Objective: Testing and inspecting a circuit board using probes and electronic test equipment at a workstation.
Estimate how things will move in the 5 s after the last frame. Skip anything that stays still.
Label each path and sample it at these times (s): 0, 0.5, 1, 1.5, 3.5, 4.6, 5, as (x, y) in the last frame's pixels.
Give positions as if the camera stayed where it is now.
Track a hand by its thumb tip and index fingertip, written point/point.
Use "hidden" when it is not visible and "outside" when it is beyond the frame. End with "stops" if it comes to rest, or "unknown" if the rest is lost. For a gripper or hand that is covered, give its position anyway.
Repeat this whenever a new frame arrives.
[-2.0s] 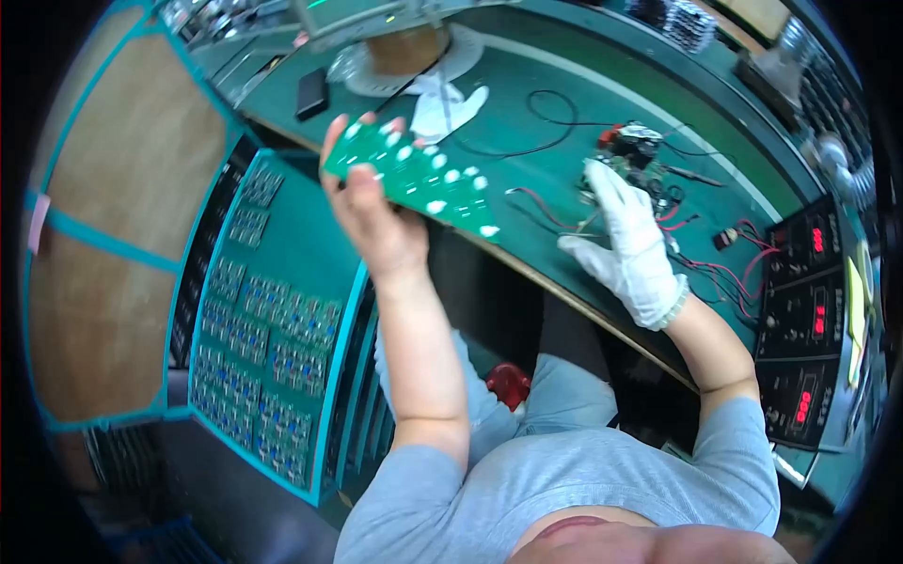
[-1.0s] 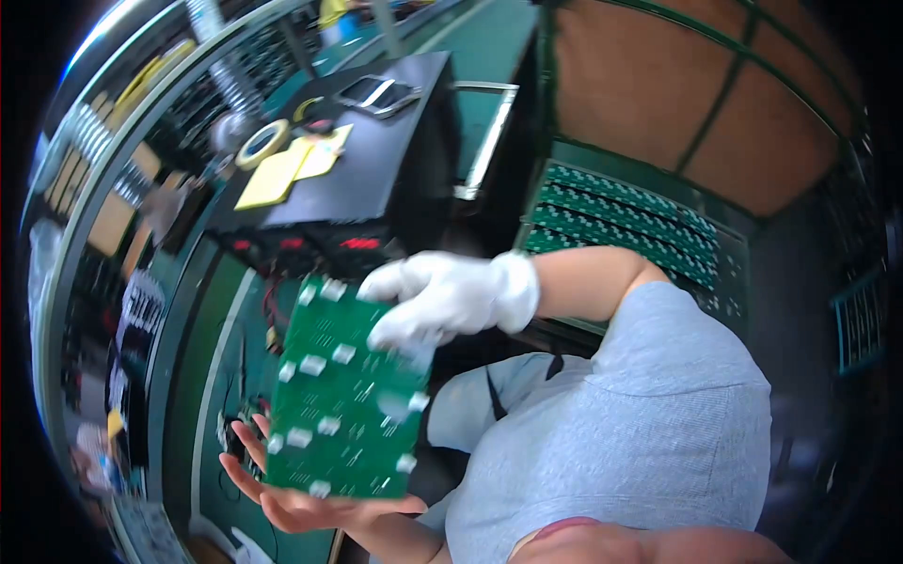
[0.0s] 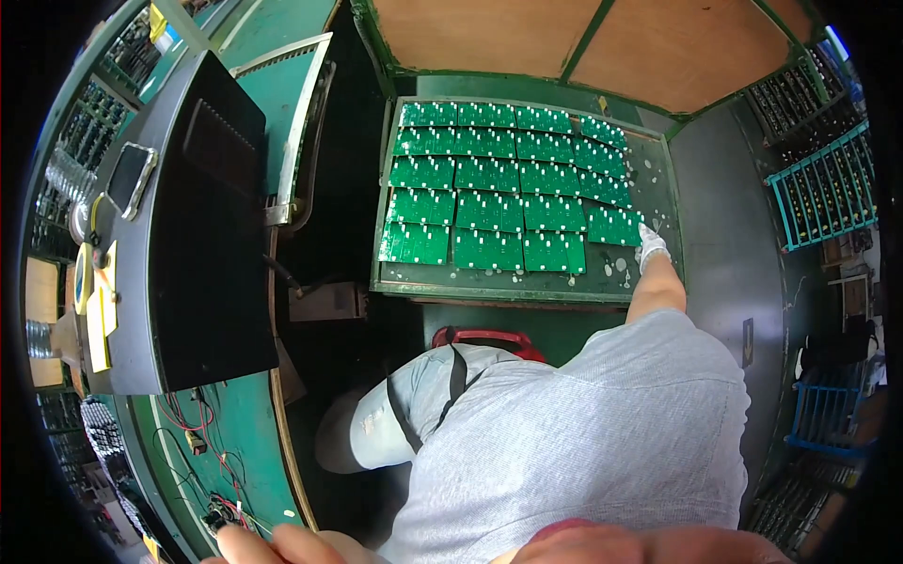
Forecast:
green circuit board with white connectors: (614, 226) (611, 225) (609, 220) outside hidden hidden hidden
thin metal screwdriver: hidden hidden hidden hidden (324, 539) (313, 525) (309, 525)
right hand: (638, 222)/(635, 228) (633, 228)/(634, 246) (628, 225)/(621, 236) (652, 178)/(656, 184) (324, 551)/outside (309, 533)/(312, 546) (311, 533)/(310, 544)

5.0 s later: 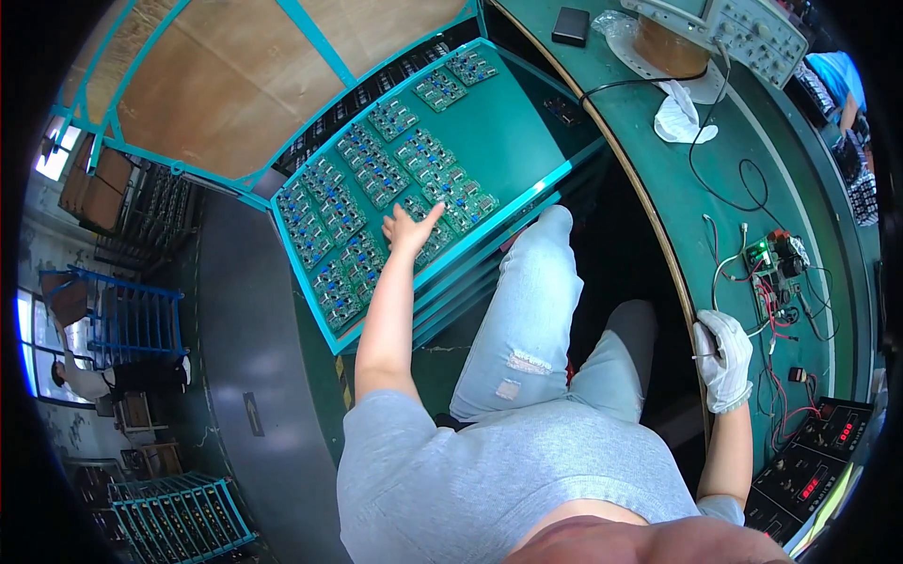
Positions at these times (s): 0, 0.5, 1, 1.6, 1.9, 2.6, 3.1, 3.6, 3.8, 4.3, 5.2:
green circuit board with blue trimmers and displays: (463, 200) (463, 200) (463, 200) (463, 200) (451, 202) (435, 224) (444, 218) (631, 145) (722, 160) (713, 177) (759, 226)
green circuit board with blue trimmers: (425, 233) (433, 226) (424, 221) hidden hidden hidden hidden (421, 256) stops
thin metal screwdriver: (704, 354) (698, 354) (691, 350) (687, 349) (685, 347) (689, 341) (697, 350) (688, 314) (693, 325) (700, 244) hidden
white test cable with plug: (714, 285) (714, 285) (714, 285) (714, 285) (714, 285) (714, 285) (714, 285) (714, 285) (714, 285) (710, 300) (702, 327)
left hand: (446, 211)/(395, 203) (450, 202)/(419, 189) (445, 195)/(426, 191) (431, 184)/(420, 187) (418, 195)/(407, 198) (407, 222)/(397, 227) (410, 204)/(400, 206) (539, 111)/(493, 85) (660, 119)/(625, 83) (660, 133)/(655, 112) (718, 184)/(720, 174)
right hand: (701, 328)/(705, 316) (695, 327)/(700, 316) (689, 327)/(695, 314) (689, 325)/(693, 315) (690, 323)/(693, 311) (691, 320)/(695, 311) (700, 321)/(706, 306) (696, 307)/(706, 289) (698, 316)/(705, 307) (716, 249)/(730, 234) (751, 274)/(739, 264)

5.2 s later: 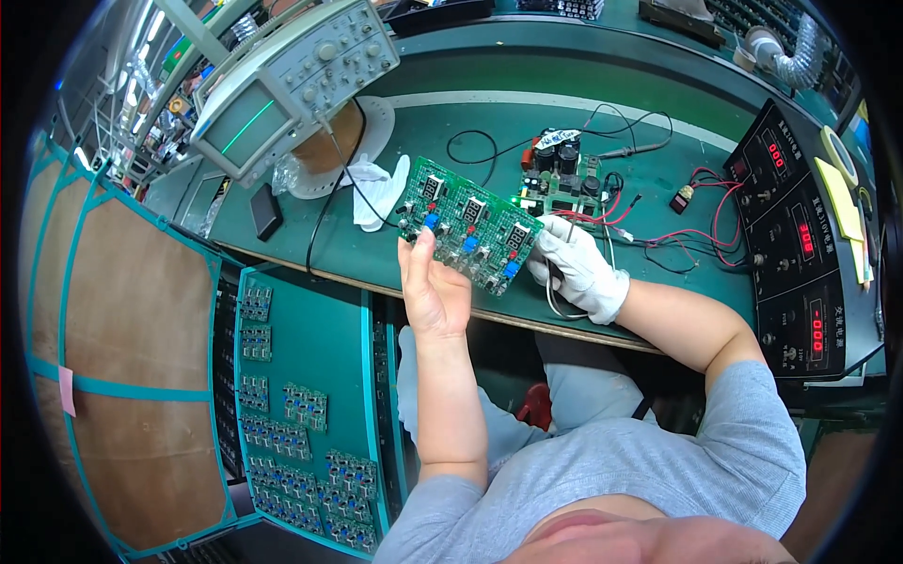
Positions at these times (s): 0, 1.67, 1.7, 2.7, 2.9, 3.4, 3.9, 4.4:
green circuit board with blue trimmers and displays: (467, 224) (433, 285) (433, 279) (506, 260) (541, 261) (493, 267) (444, 270) (442, 274)
thin metal screwdriver: hidden (552, 245) (551, 245) (553, 239) (551, 244) (546, 257) (540, 270) (542, 289)
white test cable with plug: (555, 307) (558, 311) (556, 312) (560, 317) (576, 303) (617, 263) (625, 268) (630, 270)
left hand: (417, 231)/(420, 209) (497, 298)/(392, 273) (498, 291)/(446, 283) (548, 299)/(437, 220) (573, 317)/(512, 251) (451, 288)/(496, 232) (463, 284)/(369, 224) (472, 289)/(381, 222)
right hand: (536, 227)/(521, 231) (516, 254)/(502, 259) (517, 253)/(504, 260) (523, 244)/(500, 241) (523, 238)/(486, 225) (514, 262)/(490, 242) (515, 286)/(504, 280) (511, 308)/(509, 301)

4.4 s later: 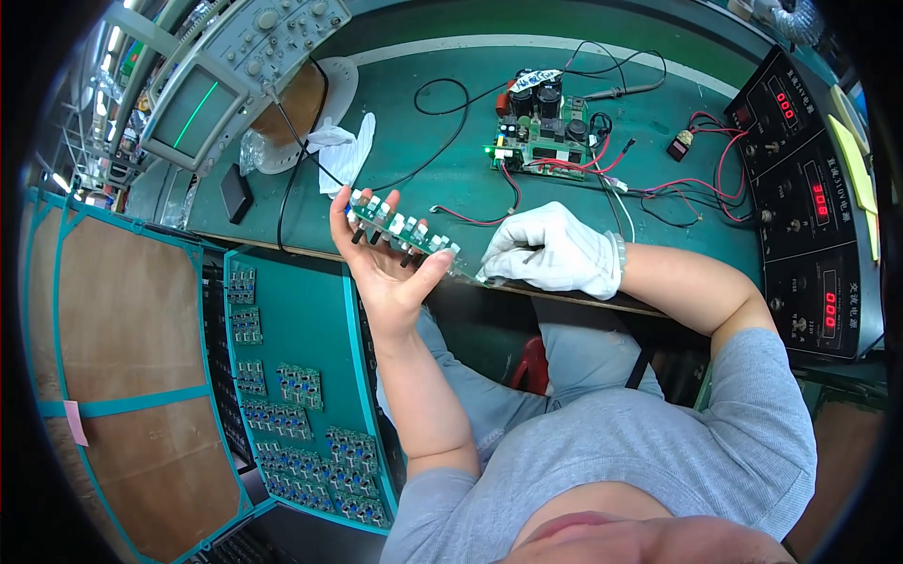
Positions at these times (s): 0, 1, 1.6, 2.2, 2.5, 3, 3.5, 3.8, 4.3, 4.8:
green circuit board with blue trimmers and displays: (413, 240) (408, 254) (415, 251) (429, 222) (426, 208) (436, 203) (436, 205) (441, 203) stops
thin metal screwdriver: (526, 248) (503, 231) (510, 239) (529, 273) (539, 292) (556, 259) (563, 260) (569, 254) (567, 250) (561, 251)
white test cable with plug: (625, 226) (524, 287) (526, 282) (550, 270) (585, 213) hidden hidden hidden hidden hidden
red and black test lead with plug: (483, 223) (512, 181) (517, 183) hidden hidden hidden hidden hidden hidden hidden
left hand: (446, 255)/(341, 191) (431, 295)/(358, 200) (446, 297)/(366, 201) (432, 207)/(362, 182) (432, 202)/(364, 178) (437, 210)/(374, 177) (435, 217)/(376, 181) stops
right hand: (493, 271)/(491, 263) (477, 247)/(464, 244) (480, 244)/(467, 242) (494, 223)/(478, 192) (519, 252)/(474, 249) (531, 236)/(486, 228) (535, 232)/(488, 228) (532, 236)/(496, 225) (526, 240)/(503, 225) (521, 243)/(504, 227)

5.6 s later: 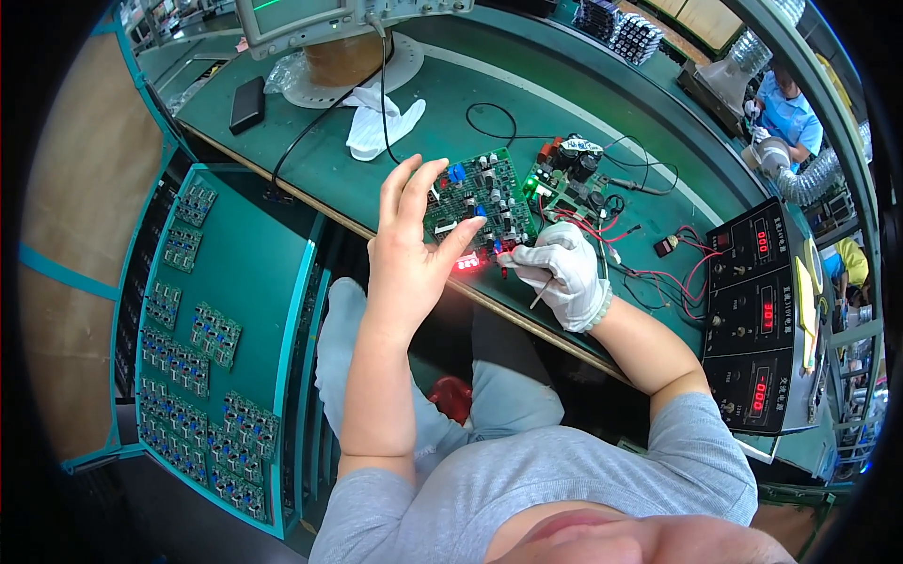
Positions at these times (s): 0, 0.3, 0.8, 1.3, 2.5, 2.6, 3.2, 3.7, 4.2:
thin metal screwdriver: (542, 292) (541, 294) (527, 286) (524, 286) (487, 267) stops
left hand: (475, 222)/(441, 163) (479, 219)/(446, 158) (470, 214)/(435, 155) (464, 212)/(429, 159) (455, 202)/(415, 155) stops
right hand: (514, 270)/(515, 256) (518, 267)/(514, 253) (517, 258)/(512, 245) (513, 263)/(510, 244) (512, 280)/(501, 269) (512, 279)/(503, 269) stops

